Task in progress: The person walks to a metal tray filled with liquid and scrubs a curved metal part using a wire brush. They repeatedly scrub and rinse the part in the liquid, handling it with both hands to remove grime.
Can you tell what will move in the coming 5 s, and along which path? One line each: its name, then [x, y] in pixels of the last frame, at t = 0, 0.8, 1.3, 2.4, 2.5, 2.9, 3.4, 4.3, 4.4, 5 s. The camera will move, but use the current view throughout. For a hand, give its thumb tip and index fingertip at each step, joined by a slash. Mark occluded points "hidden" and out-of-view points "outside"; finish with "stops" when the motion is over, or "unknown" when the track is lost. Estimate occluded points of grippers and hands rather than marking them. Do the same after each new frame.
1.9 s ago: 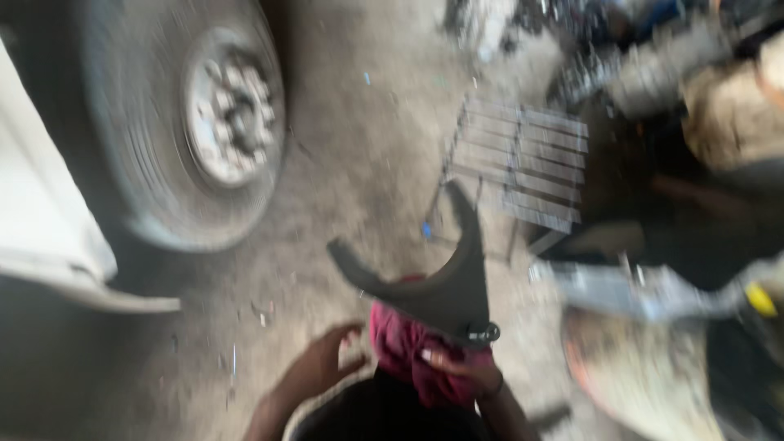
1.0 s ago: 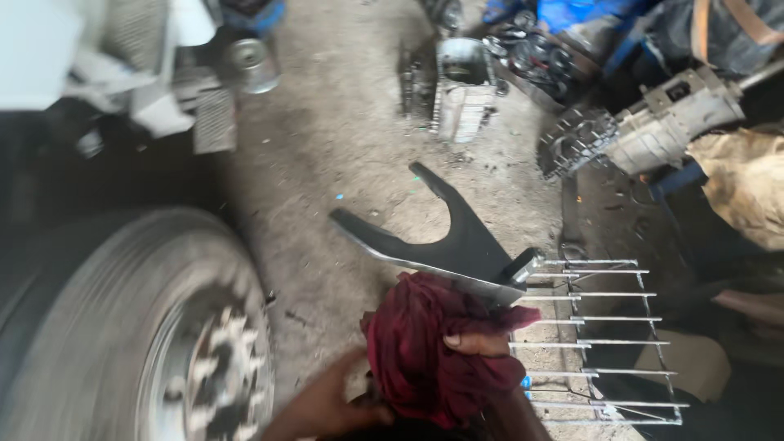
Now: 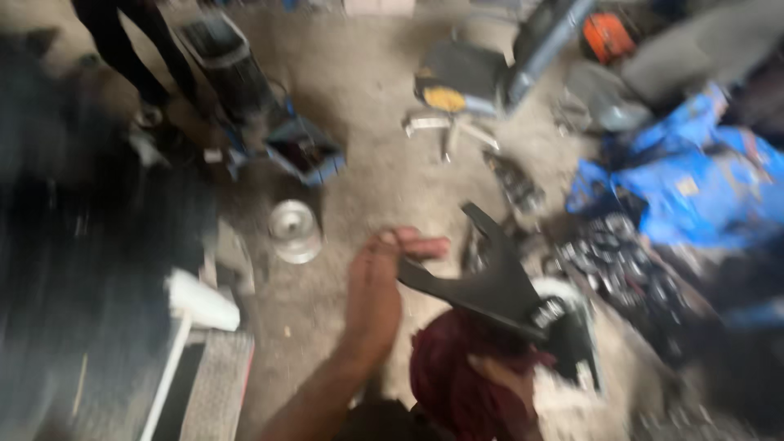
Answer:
metal shift fork on a rod: [496, 294] outside outside outside outside outside outside outside outside outside
maroon cloth rag: [463, 374] outside outside outside outside outside outside outside stops
left hand: [388, 225]/[417, 226] outside outside outside outside outside outside outside outside outside
right hand: [465, 359]/[454, 325] outside outside outside outside outside outside outside outside outside

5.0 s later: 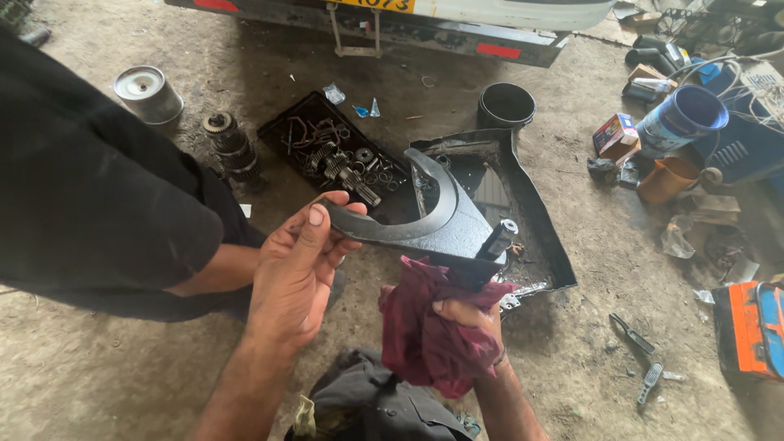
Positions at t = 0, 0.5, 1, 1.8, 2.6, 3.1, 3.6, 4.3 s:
metal shift fork on a rod: [459, 233] [493, 183] [415, 228] [389, 239] [475, 192] [474, 195] stops
maroon cloth rag: [435, 328] [442, 246] [498, 246] [672, 424] outside outside hidden hidden
small brown scrubbing wad: [516, 249] [516, 249] [516, 249] [516, 249] [516, 249] [516, 249] [516, 249] [531, 234]
left hand: [316, 216]/[340, 204] [400, 315]/[394, 305] [406, 244]/[397, 252] [386, 240]/[374, 241] [472, 196]/[466, 201] [475, 198]/[474, 200] [473, 198]/[471, 201] [487, 198]/[481, 200]
right hand: [444, 309]/[430, 266] [457, 222]/[459, 207] [524, 240]/[523, 233] [661, 430]/[663, 436] [478, 231]/[474, 236] [467, 244]/[467, 246] [514, 241]/[517, 239] [530, 237]/[534, 239]

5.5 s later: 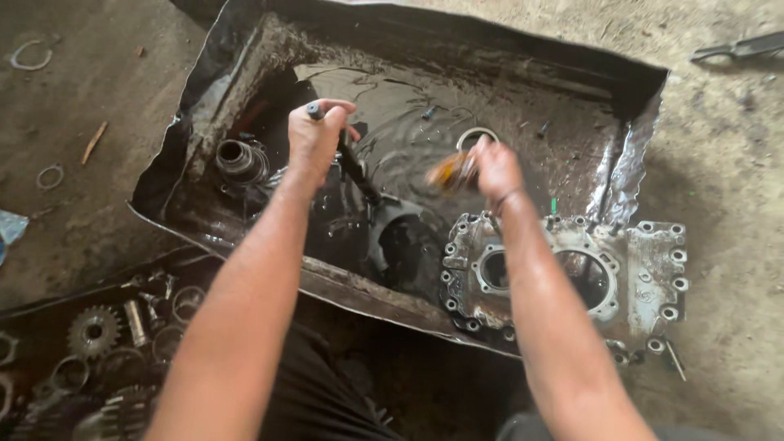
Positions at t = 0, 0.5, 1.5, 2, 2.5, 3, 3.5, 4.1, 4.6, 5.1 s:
metal shift fork on a rod: [364, 184] [301, 201] [335, 178] [320, 176] [277, 189] [318, 185] [318, 198] [339, 148] [354, 163] [325, 201]
small brown scrubbing wad: [453, 172] [402, 215] [381, 223] [392, 155] [379, 236] [394, 244] [319, 159] [359, 149] [385, 142] [399, 233]
left hand: [339, 109]/[352, 106] [234, 93]/[225, 101] [302, 93]/[351, 127] [263, 99]/[325, 129] [126, 133]/[208, 139] [277, 111]/[326, 135] [258, 112]/[327, 98] [349, 122]/[317, 92] [363, 131]/[366, 136] [335, 101]/[349, 99]
right hand: [481, 137]/[469, 152] [420, 223]/[421, 206] [388, 241]/[375, 218] [400, 141]/[394, 144] [391, 239]/[388, 233] [395, 242]/[388, 225] [311, 152]/[320, 116] [359, 139]/[345, 138] [423, 123]/[397, 125] [402, 256]/[404, 244]

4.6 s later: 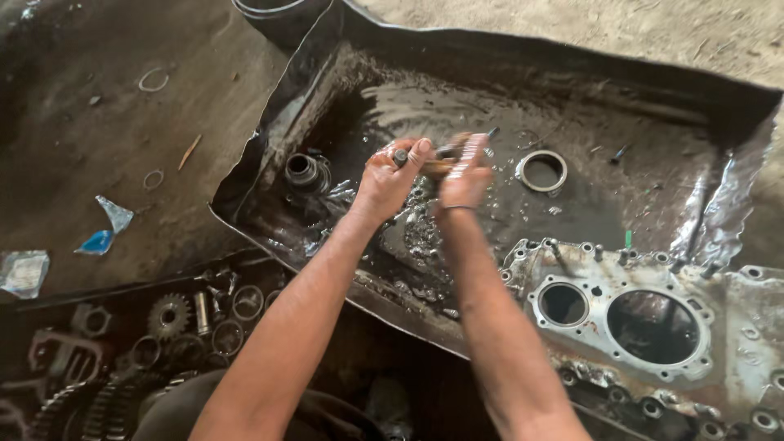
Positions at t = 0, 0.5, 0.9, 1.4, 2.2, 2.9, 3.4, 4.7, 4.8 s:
metal shift fork on a rod: [410, 178] [380, 213] [375, 210] [392, 180] [365, 205] [368, 188] [366, 209] [366, 215] [369, 216]
small brown scrubbing wad: [443, 159] [451, 253] [444, 226] [451, 230] [462, 235] [401, 238] [480, 232] [485, 227] [468, 253]
left hand: [422, 146]/[425, 152] [398, 118]/[411, 117] [408, 130]/[410, 112] [417, 146]/[419, 140] [369, 118]/[381, 128] [375, 134]/[381, 127] [370, 119]/[379, 129] [379, 130]/[385, 131] [376, 129]/[385, 129]
right hand: [484, 142]/[457, 143] [452, 277]/[455, 266] [453, 223]/[456, 207] [411, 259]/[407, 253] [472, 232]/[467, 222] [421, 262]/[396, 242] [477, 258]/[475, 232] [481, 255]/[469, 242] [466, 261]/[475, 266]

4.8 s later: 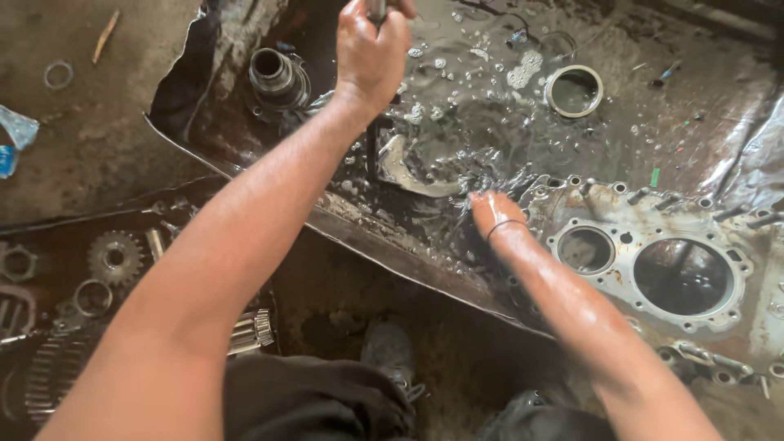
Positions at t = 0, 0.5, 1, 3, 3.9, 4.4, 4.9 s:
metal shift fork on a rod: [380, 145] [424, 138] [427, 147] [431, 149] [407, 145] [396, 153] [414, 150]
small brown scrubbing wad: [478, 190] [468, 161] [467, 135] [436, 191] [440, 112] [423, 104] [485, 167]
left hand: [396, 13]/[408, 14] [524, 35]/[505, 36] [516, 79]/[507, 71] [506, 45]/[490, 49] [444, 11]/[476, 37] [402, 25]/[425, 72] [456, 42]/[467, 70]
right hand: [476, 199]/[484, 204] [471, 176]/[489, 157] [477, 127]/[485, 123] [436, 209]/[436, 180] [441, 123]/[444, 91] [439, 64]/[420, 70] [471, 180]/[486, 161]

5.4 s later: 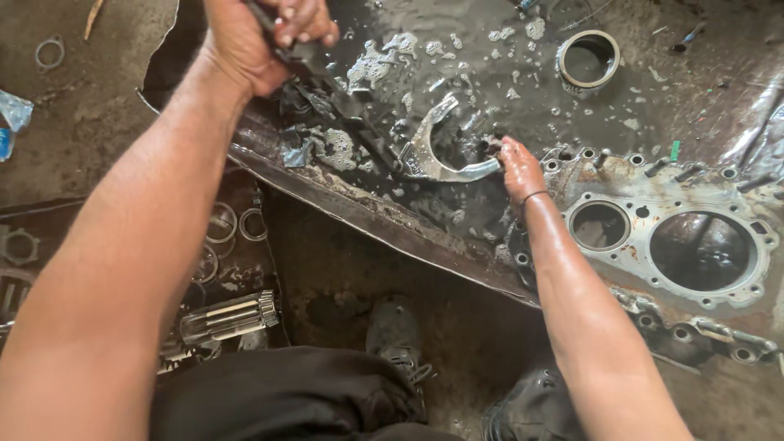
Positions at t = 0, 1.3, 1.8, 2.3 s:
metal shift fork on a rod: [361, 129] [403, 157] [397, 145] [413, 136]
small brown scrubbing wad: [496, 147] [478, 192] [488, 173] [442, 158]
left hand: outside/[275, 18] [409, 44]/[396, 77] [345, 9]/[373, 71] [423, 9]/[423, 72]
right hand: [499, 150]/[497, 138] [492, 199]/[475, 186] [505, 170]/[488, 156] [446, 178]/[434, 164]

